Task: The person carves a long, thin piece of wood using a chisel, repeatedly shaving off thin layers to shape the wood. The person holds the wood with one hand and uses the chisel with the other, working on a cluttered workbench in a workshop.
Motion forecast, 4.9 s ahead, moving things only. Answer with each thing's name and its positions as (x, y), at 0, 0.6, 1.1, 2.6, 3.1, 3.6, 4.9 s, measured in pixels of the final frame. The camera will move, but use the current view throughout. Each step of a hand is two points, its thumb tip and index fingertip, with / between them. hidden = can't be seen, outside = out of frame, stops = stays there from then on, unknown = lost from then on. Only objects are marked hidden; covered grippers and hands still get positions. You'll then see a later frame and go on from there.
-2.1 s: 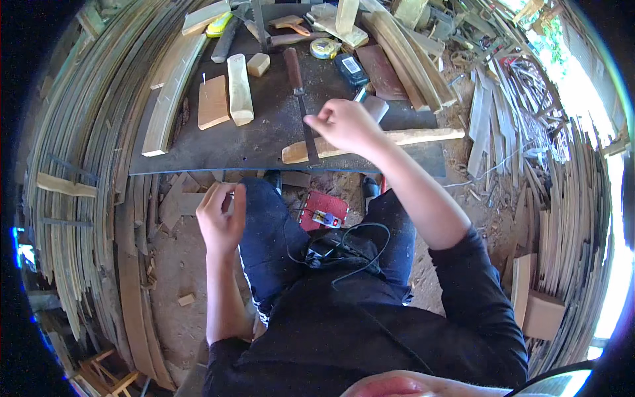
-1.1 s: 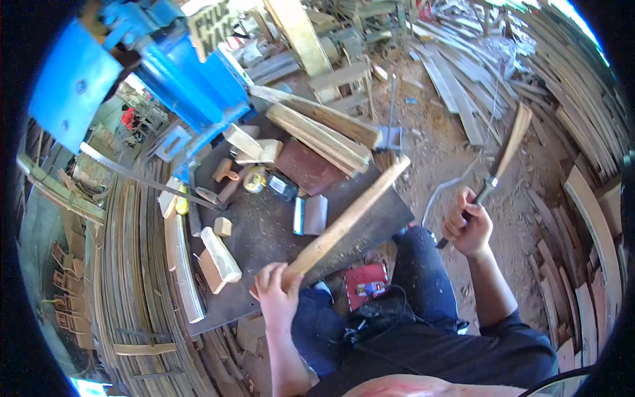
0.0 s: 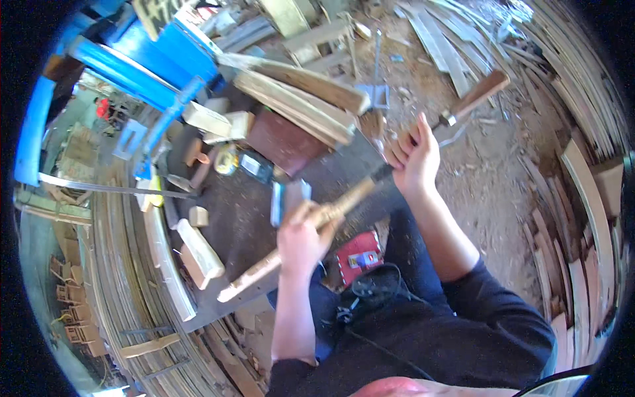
wooden-handled metal chisel: (437, 126) (440, 138) (450, 142) (425, 151) (441, 143) (448, 131) (478, 154)
long thin carved wooden stick: (306, 232) (301, 243) (303, 241) (298, 243) (298, 248) (303, 238) (294, 245)
left hand: (339, 219)/(328, 212) (338, 228)/(329, 217) (337, 230)/(329, 218) (344, 225)/(333, 214) (338, 229)/(325, 223) (334, 230)/(326, 218) (330, 232)/(321, 220)
right hand: (425, 116)/(418, 142) (431, 128)/(421, 154) (441, 129)/(430, 157) (420, 135)/(415, 162) (429, 134)/(425, 158) (436, 118)/(427, 149) (475, 133)/(457, 159)

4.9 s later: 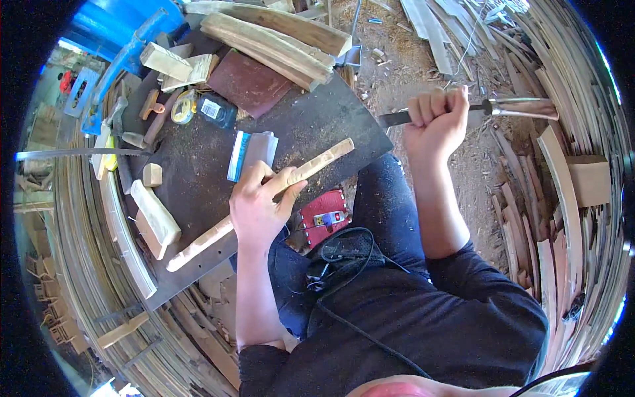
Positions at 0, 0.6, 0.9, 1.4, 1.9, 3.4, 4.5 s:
wooden-handled metal chisel: (474, 107) (427, 98) (422, 104) (435, 97) (456, 101) (449, 103) (406, 108)
long thin carved wooden stick: (258, 200) (256, 198) (255, 197) (251, 200) (250, 200) (233, 217) (230, 212)
left hand: (300, 185)/(289, 171) (294, 188)/(284, 174) (294, 187)/(283, 174) (291, 188)/(280, 173) (291, 187)/(279, 171) (293, 188)/(279, 179) (291, 181)/(277, 171)
right hand: (470, 87)/(448, 111) (418, 85)/(404, 112) (412, 89)/(396, 117) (423, 83)/(409, 110) (449, 81)/(428, 109) (430, 78)/(420, 105) (390, 91)/(383, 121)

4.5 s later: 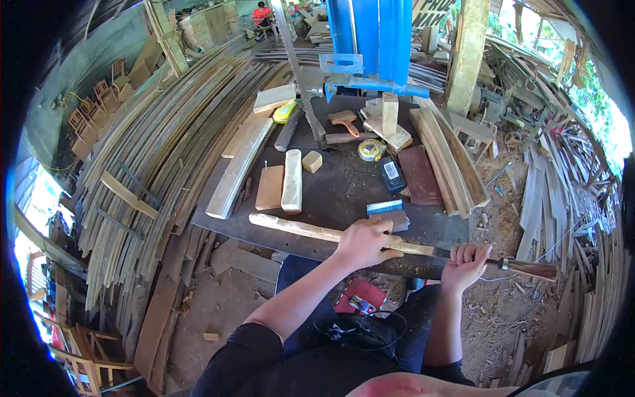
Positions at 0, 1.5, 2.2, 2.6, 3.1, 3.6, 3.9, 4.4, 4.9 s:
wooden-handled metal chisel: (492, 262) (493, 256) (494, 249) (490, 246) (489, 253) (493, 249) (496, 250) (501, 232) (493, 227)
left hand: (400, 255)/(397, 242) (390, 245)/(384, 243) (394, 243)/(385, 238) (390, 243)/(384, 233) (387, 247)/(380, 238) stops
right hand: (491, 247)/(475, 262) (490, 237)/(478, 253) (488, 228)/(478, 244) (480, 226)/(473, 230) (484, 235)/(472, 248) (492, 240)/(475, 251) (499, 241)/(478, 246) (491, 223)/(471, 240) (482, 214)/(475, 230)

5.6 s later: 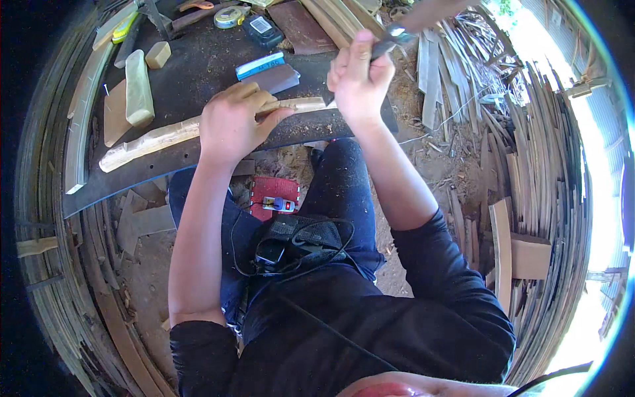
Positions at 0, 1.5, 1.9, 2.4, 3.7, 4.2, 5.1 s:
wooden-handled metal chisel: (382, 47) (320, 107) (330, 114) (328, 120) (253, 10) outside outside
long thin carved wooden stick: (214, 122) (198, 131) (197, 158) (189, 167) (118, 12) outside (200, 5)
left hand: (286, 114)/(268, 107) (266, 184)/(254, 195) (260, 177)/(261, 160) (221, 174)/(222, 165) unknown
right hand: (364, 32)/(352, 64) (322, 98)/(322, 101) (323, 109)/(327, 111) (323, 116)/(322, 112) (200, 25)/(240, 47) outside/(273, 11) outside/(251, 13)

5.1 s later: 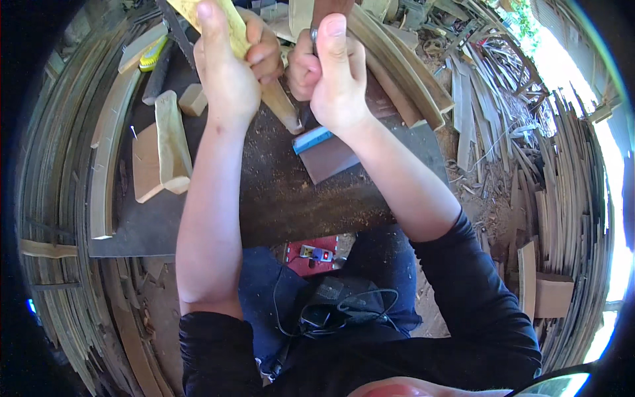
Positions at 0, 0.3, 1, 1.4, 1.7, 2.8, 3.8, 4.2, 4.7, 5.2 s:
wooden-handled metal chisel: (317, 38) (334, 19) (347, 17) (338, 19) (328, 24) (328, 33) (311, 107) (313, 109) (315, 111) (320, 125)
long thin carved wooden stick: (243, 48) (232, 46) (230, 44) (230, 47) (228, 49) (240, 48) (233, 49) (235, 51) (230, 47) (222, 57)
left hand: (182, 14)/(245, 44) (178, 18)/(247, 47) (179, 15)/(246, 45) (178, 14)/(246, 43) (178, 13)/(244, 45) (182, 9)/(246, 45) (177, 8)/(238, 39) (177, 10)/(238, 39) (175, 6)/(236, 40) (172, 3)/(236, 38)
right hand: (344, 17)/(317, 78) (349, 9)/(321, 79) (343, 19)/(312, 72) (344, 16)/(313, 68) (329, 20)/(298, 72) (322, 26)/(308, 81) (358, 19)/(326, 80) (347, 0)/(294, 52) (338, 16)/(280, 51) (367, 16)/(303, 45)

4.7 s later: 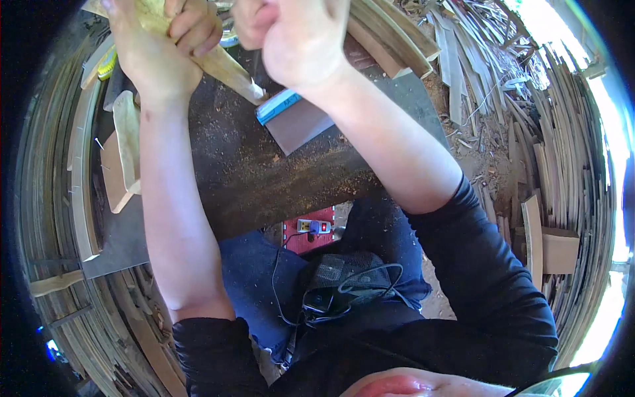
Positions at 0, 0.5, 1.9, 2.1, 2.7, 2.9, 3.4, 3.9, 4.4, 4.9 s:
wooden-handled metal chisel: (260, 66) (265, 80) outside outside outside (267, 11) (284, 84) outside outside outside
long thin carved wooden stick: (179, 28) (174, 35) (176, 33) (176, 32) (180, 28) (179, 32) (186, 28) (164, 19) (159, 9) (146, 32)
right hand: outside/(203, 8) outside outside/(220, 13) outside/(212, 10) outside/(216, 23) outside/(225, 23) outside/(246, 10) outside/(286, 40) outside/(297, 31) outside/(280, 42)

